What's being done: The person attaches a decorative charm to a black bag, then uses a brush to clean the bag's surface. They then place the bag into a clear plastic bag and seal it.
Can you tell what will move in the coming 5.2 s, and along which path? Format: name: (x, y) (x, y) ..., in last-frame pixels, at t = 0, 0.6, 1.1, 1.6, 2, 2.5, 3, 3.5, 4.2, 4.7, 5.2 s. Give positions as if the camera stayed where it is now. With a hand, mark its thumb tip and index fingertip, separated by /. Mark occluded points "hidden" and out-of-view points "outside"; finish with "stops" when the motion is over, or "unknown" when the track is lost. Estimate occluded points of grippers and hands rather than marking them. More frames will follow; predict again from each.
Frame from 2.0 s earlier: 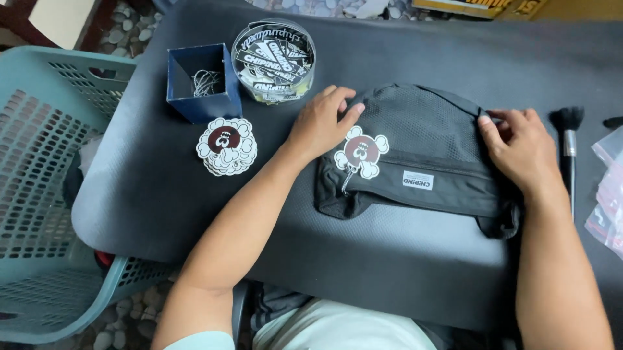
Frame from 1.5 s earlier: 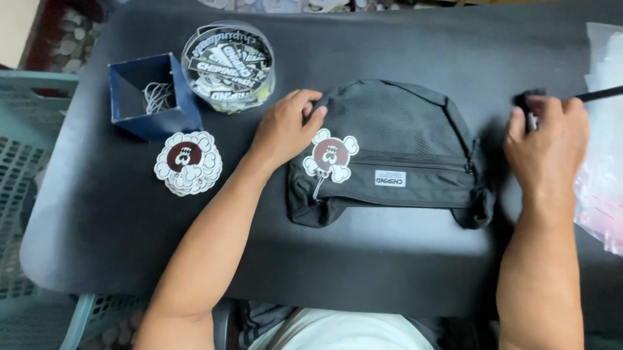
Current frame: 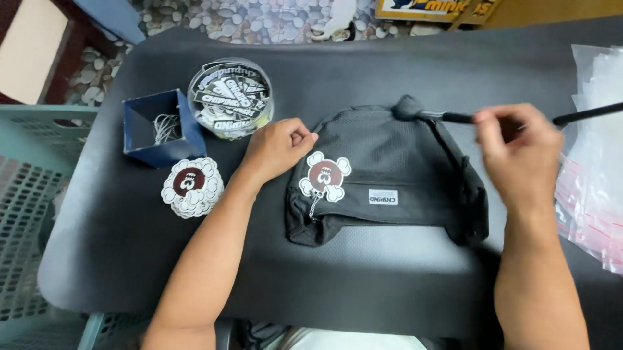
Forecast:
black makeup brush: (458, 118) (502, 102) (541, 103) (476, 158) (442, 153) (522, 171) (488, 149) (384, 199) (469, 133) (562, 152) (535, 161)
left hand: (314, 138)/(303, 147) (366, 138)/(370, 116) (430, 117)/(425, 120) (432, 115)/(428, 116) (433, 113)/(428, 115) (401, 135)/(417, 99) (315, 156)/(295, 145) (321, 165)/(305, 143) (319, 166)/(304, 143) (317, 166)/(303, 141) (313, 162)/(301, 131)
right hand: (485, 114)/(480, 118) (557, 89)/(547, 102) (570, 104)/(572, 108) (472, 160)/(474, 156) (449, 169)/(442, 157) (551, 165)/(538, 174) (496, 166)/(500, 157) (408, 194)/(397, 192) (479, 148)/(477, 138) (562, 179)/(563, 167) (516, 214)/(503, 176)

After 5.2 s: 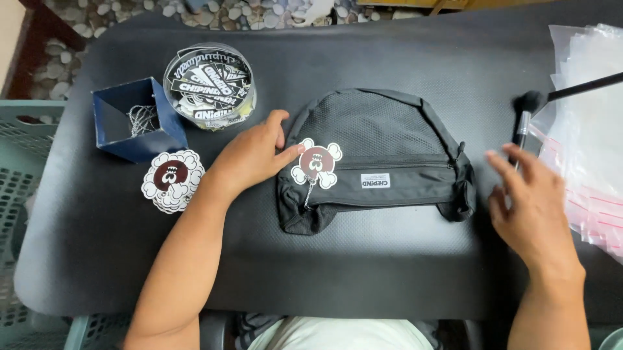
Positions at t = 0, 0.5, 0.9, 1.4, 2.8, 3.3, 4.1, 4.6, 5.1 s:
black zippered bag: (375, 157) (376, 158) (395, 159) (409, 155) (367, 158) (364, 157) (365, 158) (371, 159) (364, 160)
black makeup brush: (520, 138) (520, 138) (520, 138) hidden (430, 85) (403, 143) (462, 75) (443, 83) (425, 95)
left hand: (301, 150)/(287, 120) (333, 239)/(325, 192) (322, 213)/(328, 185) (332, 206)/(332, 210) (322, 122)/(320, 120) (319, 120)/(321, 120) (330, 126)/(323, 123) (365, 171)/(347, 161) (325, 132)/(315, 122)
right hand: (502, 193)/(489, 156) (474, 212)/(464, 172) (508, 194)/(511, 163) outside (454, 79)/(453, 84) (422, 120)/(415, 130) (480, 76)/(472, 74) (454, 86)/(450, 78) (432, 100)/(423, 97)

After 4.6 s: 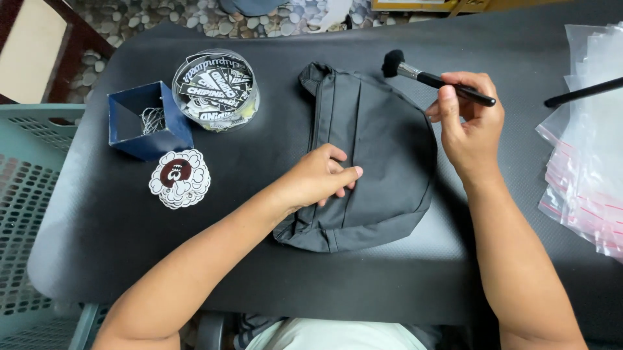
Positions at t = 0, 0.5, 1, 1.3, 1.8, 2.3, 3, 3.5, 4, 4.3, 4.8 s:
black makeup brush: (436, 83) (418, 95) (366, 168) (360, 178) (429, 126) (413, 154) (354, 161) (375, 153) (436, 182) (513, 151) (494, 163)
left hand: (358, 171)/(344, 161) (323, 133)/(313, 123) (317, 123)/(311, 124) (319, 122)/(311, 127) (318, 121)/(310, 127) (319, 121)/(310, 126) (319, 120)/(310, 126) (319, 121)/(311, 127) (320, 133)/(306, 115) (322, 208)/(307, 173) (278, 224)/(302, 215)
right hand: (448, 86)/(446, 78) (426, 100)/(417, 97) (391, 146)/(382, 151) (395, 151)/(387, 160) (462, 110)/(457, 120) (437, 116)/(436, 135) (399, 150)/(386, 155) (420, 149)/(415, 154) (484, 172)/(473, 171) (505, 172)/(509, 152) (427, 226)/(407, 189)

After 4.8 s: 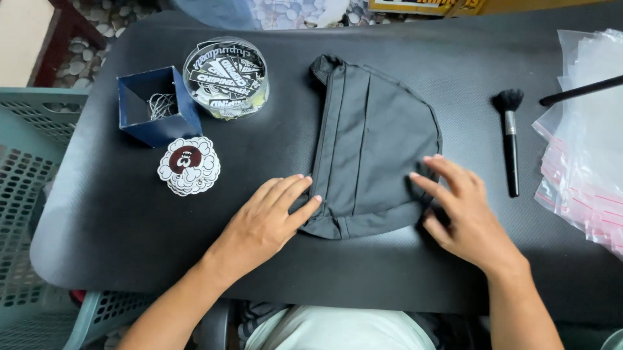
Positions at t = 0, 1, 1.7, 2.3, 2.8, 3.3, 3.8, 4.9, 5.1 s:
black zippered bag: (372, 150) (397, 145) (424, 102) (432, 92) (441, 113) (379, 167) stops
black makeup brush: (511, 142) (511, 142) (511, 142) (511, 142) (511, 142) (511, 142) (507, 136) (456, 127) (448, 146)
skull and crossbones charm tag: hidden (323, 187) (370, 143) (343, 149) (415, 159) (356, 119) stops
left hand: (291, 210)/(316, 200) (333, 172)/(349, 117) (407, 204)/(352, 150) (314, 147)/(314, 142) (368, 155)/(362, 146) (346, 130)/(326, 138) (359, 143)/(353, 116) (358, 164)/(369, 129) (360, 163)/(368, 131)
right hand: (433, 214)/(415, 178) (457, 184)/(451, 157) (484, 150)/(497, 136) (491, 138)/(506, 123) (521, 140)/(532, 131) (426, 113)/(439, 97) (490, 154)/(507, 137) (489, 133)/(491, 131) (492, 138)/(483, 141)

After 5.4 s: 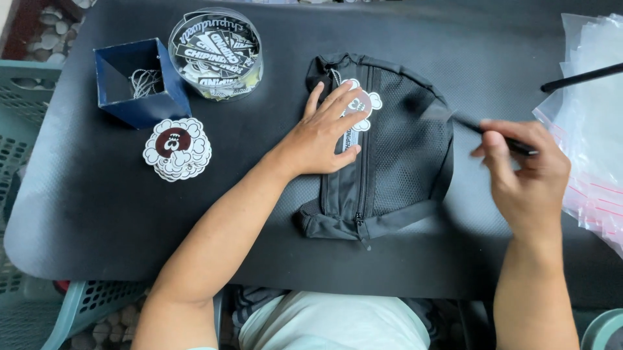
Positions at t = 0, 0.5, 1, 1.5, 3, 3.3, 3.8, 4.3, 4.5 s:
black zippered bag: (380, 149) (380, 149) (379, 152) (377, 149) (389, 151) (389, 151) (389, 151) (389, 151) (403, 164)
black makeup brush: (467, 123) (518, 128) (418, 77) (415, 73) (553, 130) stops
skull and crossbones charm tag: (356, 104) (356, 104) (356, 104) (356, 104) (356, 104) (356, 104) (356, 104) (356, 104) (371, 115)
clear plastic zip bag: hidden hidden hidden hidden outside outside outside (503, 125) (461, 115)
left hand: (358, 149)/(368, 116) (358, 149)/(367, 114) (341, 110)/(332, 76) (342, 115)/(337, 85) (381, 244)/(399, 193) (386, 243)/(399, 195) (390, 256)/(401, 210) (413, 101)/(407, 115) (384, 104)/(388, 100)
right hand: (488, 137)/(480, 138) (544, 123)/(530, 134) (439, 87)/(432, 74) (441, 75)/(435, 75) (546, 161)/(565, 141) (583, 170)/(599, 163) outside (399, 144)/(409, 143) (364, 169)/(381, 132)

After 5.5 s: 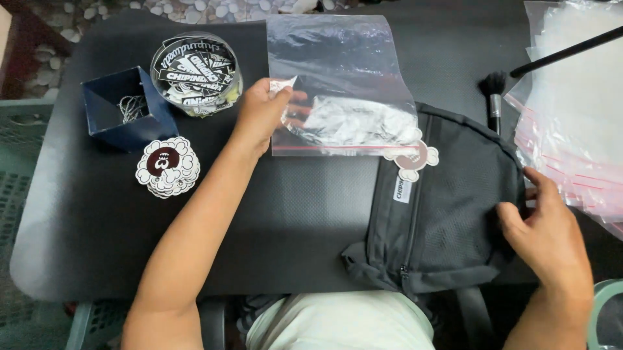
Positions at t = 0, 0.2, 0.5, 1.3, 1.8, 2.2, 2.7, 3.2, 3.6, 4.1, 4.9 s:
black zippered bag: (443, 202) (445, 203) (448, 202) (463, 197) (464, 195) (463, 194) (462, 190) (438, 197) (396, 186) (378, 161) (375, 186)
skull and crossbones charm tag: (412, 154) (418, 160) (418, 162) (431, 156) (433, 153) (433, 155) (425, 166) (402, 159) (373, 135) (336, 101) (346, 135)
clear plastic zip bag: (341, 87) (342, 92) (340, 94) (339, 89) (339, 77) (335, 66) (350, 63) (357, 66) (361, 67) (364, 70) (371, 93)
left hand: (290, 88)/(291, 88) (293, 103)/(282, 104) (321, 142)/(305, 115) (334, 148)/(332, 151) (341, 111)/(331, 115) (334, 88)/(329, 91) (368, 99)/(363, 103) (377, 113)/(369, 112) (375, 116)/(371, 116) (375, 126)/(374, 124) (316, 164)/(315, 165)
right hand: (503, 205)/(527, 172) (499, 198)/(528, 184) (506, 198)/(524, 192) (523, 190)/(545, 182) (525, 189)/(548, 181) (528, 195)/(551, 187) (525, 200)/(552, 196) (500, 189)/(518, 177) (467, 182)/(470, 164) (440, 142)/(467, 110) (445, 165)/(458, 151)

